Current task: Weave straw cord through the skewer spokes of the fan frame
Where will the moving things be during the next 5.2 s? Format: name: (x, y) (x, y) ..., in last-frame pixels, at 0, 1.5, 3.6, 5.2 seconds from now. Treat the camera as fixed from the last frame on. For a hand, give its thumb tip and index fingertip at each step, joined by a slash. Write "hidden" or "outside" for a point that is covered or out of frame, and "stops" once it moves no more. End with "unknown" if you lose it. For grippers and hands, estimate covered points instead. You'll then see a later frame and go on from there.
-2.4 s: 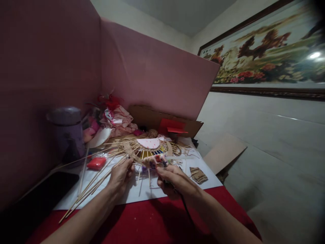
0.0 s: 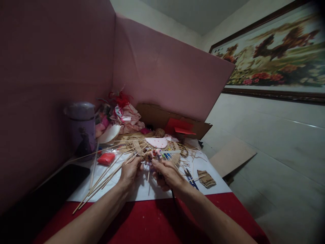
floral-patterned hot glue gun: (154, 158) (155, 158) (215, 187) (215, 187)
right hand: (152, 159)/(154, 169) (153, 158)/(154, 171) (161, 162)/(157, 163) (148, 166)/(143, 162)

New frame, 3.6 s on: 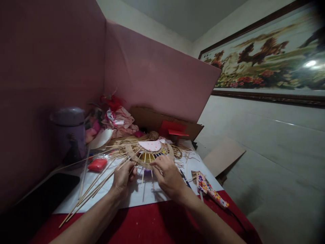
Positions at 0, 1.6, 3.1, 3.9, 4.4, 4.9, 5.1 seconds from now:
right hand: (153, 166)/(150, 167) (142, 171)/(137, 167) (142, 171)/(136, 162) (143, 170)/(136, 162) (141, 172)/(134, 165) stops

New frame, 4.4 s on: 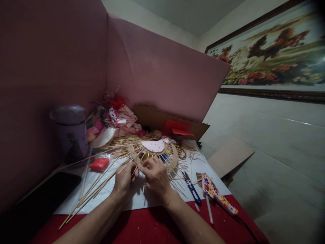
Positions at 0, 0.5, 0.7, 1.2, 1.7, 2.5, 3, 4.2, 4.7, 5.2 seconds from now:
right hand: (144, 173)/(136, 165) (143, 172)/(138, 164) (143, 173)/(137, 167) (157, 165)/(150, 164) (153, 168)/(147, 170) (152, 166)/(148, 163) (170, 158)/(167, 154) (155, 176)/(147, 170) (154, 177)/(146, 171) (182, 158)/(181, 160)

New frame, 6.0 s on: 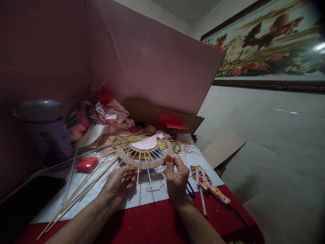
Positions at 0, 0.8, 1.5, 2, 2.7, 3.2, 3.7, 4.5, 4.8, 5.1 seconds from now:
left hand: (135, 170)/(136, 170) (137, 171)/(137, 172) (137, 170)/(138, 168) (135, 169)/(136, 167) (135, 169)/(136, 167) (136, 169)/(138, 168) (136, 168)/(138, 168) (141, 166)/(137, 158) (140, 165)/(139, 161) (144, 169)/(141, 164)
right hand: (168, 157)/(165, 165) (162, 159)/(161, 166) (156, 163)/(153, 165) (156, 170)/(150, 167) (155, 170)/(149, 166) (153, 166)/(149, 166) (153, 167)/(149, 167) (152, 165)/(149, 166) (150, 168)/(146, 171) (147, 171)/(144, 174)

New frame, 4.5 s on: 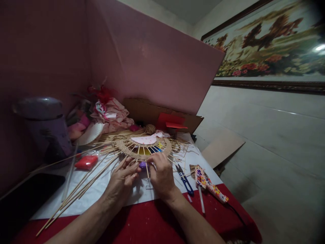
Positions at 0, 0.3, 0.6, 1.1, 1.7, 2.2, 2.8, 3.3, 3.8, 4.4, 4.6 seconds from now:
round woven straw fan frame with skewer spokes: (144, 146) (143, 149) (142, 150) stops
floral-patterned hot glue gun: (207, 184) (207, 184) (207, 184) (207, 184) (207, 184) (207, 184) (207, 184) (205, 181) (219, 171) (163, 167) (160, 166)
left hand: (140, 164)/(136, 157) (140, 164)/(138, 160) (143, 168)/(140, 162) (143, 171)/(141, 162) (144, 169)/(142, 163) (145, 168)/(143, 163) (144, 167)/(142, 163) (144, 167)/(142, 164) (145, 167)/(141, 165) (147, 165)/(144, 163) (147, 165)/(145, 164)
right hand: (152, 164)/(148, 165) (149, 166)/(145, 169) (146, 169)/(144, 172) (147, 168)/(144, 169) (145, 169)/(145, 170) (145, 168)/(145, 169) (186, 172)/(180, 169) (210, 189)/(207, 181) (215, 178)/(215, 172) (162, 171)/(167, 187) (159, 171)/(164, 187)

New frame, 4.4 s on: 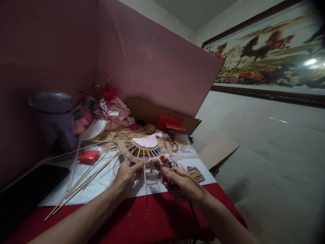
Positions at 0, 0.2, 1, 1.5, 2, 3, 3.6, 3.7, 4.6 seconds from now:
floral-patterned hot glue gun: (164, 163) (161, 162) (161, 162) (160, 162) (160, 163) (160, 164) (200, 158) (202, 167) (208, 190)
right hand: (163, 166)/(166, 181) (161, 166)/(164, 181) (159, 166)/(163, 181) (158, 167)/(162, 179) (157, 167)/(162, 180) (159, 167)/(159, 181) (199, 166)/(192, 168) (200, 176)/(198, 173) (152, 164)/(147, 164)

